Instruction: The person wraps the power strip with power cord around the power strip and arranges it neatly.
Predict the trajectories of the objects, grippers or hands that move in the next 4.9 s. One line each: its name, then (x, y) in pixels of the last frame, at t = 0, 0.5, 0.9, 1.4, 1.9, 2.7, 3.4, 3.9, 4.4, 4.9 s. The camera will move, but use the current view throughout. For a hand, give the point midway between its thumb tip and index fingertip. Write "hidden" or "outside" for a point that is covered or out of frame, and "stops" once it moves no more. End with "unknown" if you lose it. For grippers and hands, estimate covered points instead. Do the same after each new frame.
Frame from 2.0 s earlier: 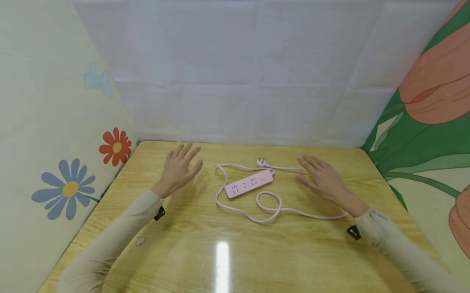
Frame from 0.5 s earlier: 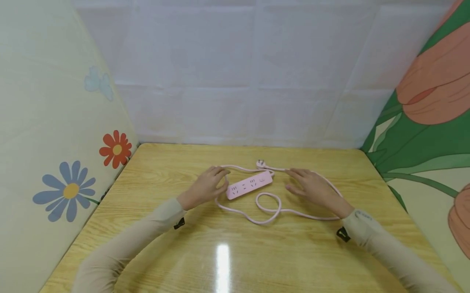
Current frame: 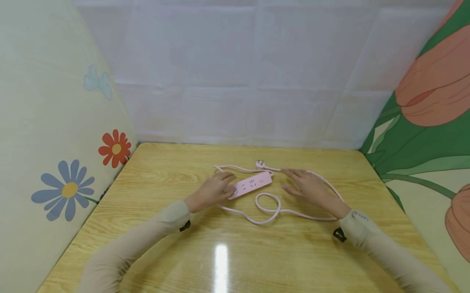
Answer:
pink power strip with cord: (249, 185) (249, 185) (249, 184) (248, 185) (245, 185) (243, 181) (244, 181) (245, 184) (242, 184) (238, 181)

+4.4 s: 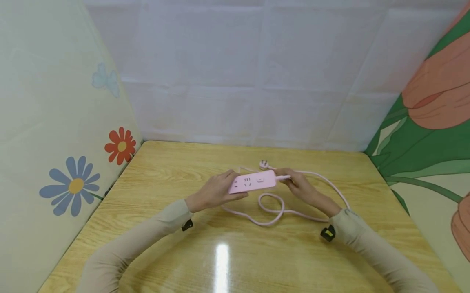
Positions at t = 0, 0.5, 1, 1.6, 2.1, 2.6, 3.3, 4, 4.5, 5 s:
pink power strip with cord: (246, 183) (242, 181) (247, 188) (254, 196) (261, 203) (260, 204) (259, 198) (252, 183) (250, 181) (247, 177)
left hand: (246, 188) (244, 186) (245, 190) (250, 198) (256, 203) (255, 205) (256, 200) (252, 188) (247, 184) (245, 181)
right hand: (281, 179) (281, 182) (282, 191) (280, 191) (277, 190) (273, 186) (275, 180) (273, 178) (278, 180) (280, 181)

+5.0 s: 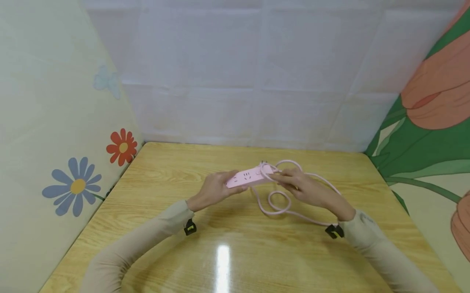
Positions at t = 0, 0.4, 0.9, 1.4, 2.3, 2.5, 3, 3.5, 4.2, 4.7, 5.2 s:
right hand: (279, 181) (283, 184) (281, 179) (280, 183) (283, 196) (283, 196) (281, 196) (279, 193) (279, 190) (277, 183) (278, 179)

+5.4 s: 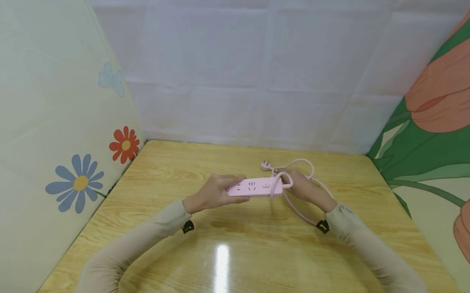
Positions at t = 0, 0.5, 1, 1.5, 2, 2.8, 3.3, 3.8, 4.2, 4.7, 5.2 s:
pink power strip with cord: (252, 187) (252, 193) (256, 200) (256, 200) (254, 203) (256, 205) (254, 204) (250, 199) (246, 187) (243, 180) (242, 177)
left hand: (249, 192) (248, 197) (252, 203) (251, 202) (249, 205) (251, 207) (250, 206) (247, 201) (243, 191) (241, 185) (239, 182)
right hand: (279, 181) (280, 179) (280, 173) (286, 172) (288, 177) (291, 178) (286, 176) (284, 177) (282, 175) (282, 179) (281, 184)

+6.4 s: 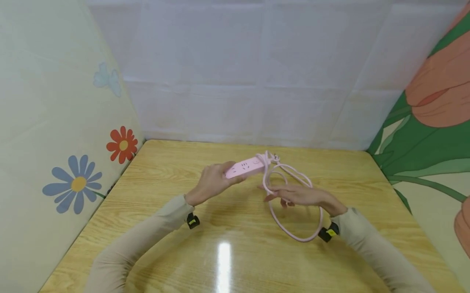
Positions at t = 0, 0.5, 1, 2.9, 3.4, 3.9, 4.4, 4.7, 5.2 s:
pink power strip with cord: (245, 168) (248, 167) (248, 165) (253, 182) (256, 193) (256, 198) (258, 204) stops
left hand: (244, 173) (246, 173) (245, 171) (250, 187) (251, 198) (251, 202) stops

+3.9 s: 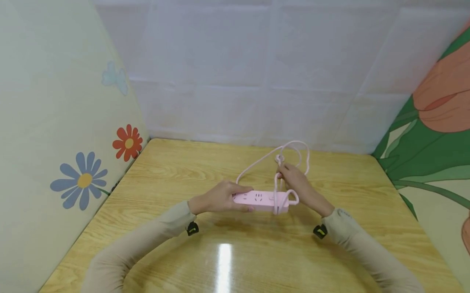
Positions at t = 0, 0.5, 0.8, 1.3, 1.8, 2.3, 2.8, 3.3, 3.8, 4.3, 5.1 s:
pink power strip with cord: (260, 199) (261, 205) (260, 204) (259, 204) (253, 195) (250, 180) (247, 168) (245, 164) (247, 162) (247, 161) (250, 166)
left hand: (254, 203) (256, 207) (255, 206) (254, 206) (249, 197) (246, 183) (238, 175) (237, 171) (238, 170) (239, 170) (243, 174)

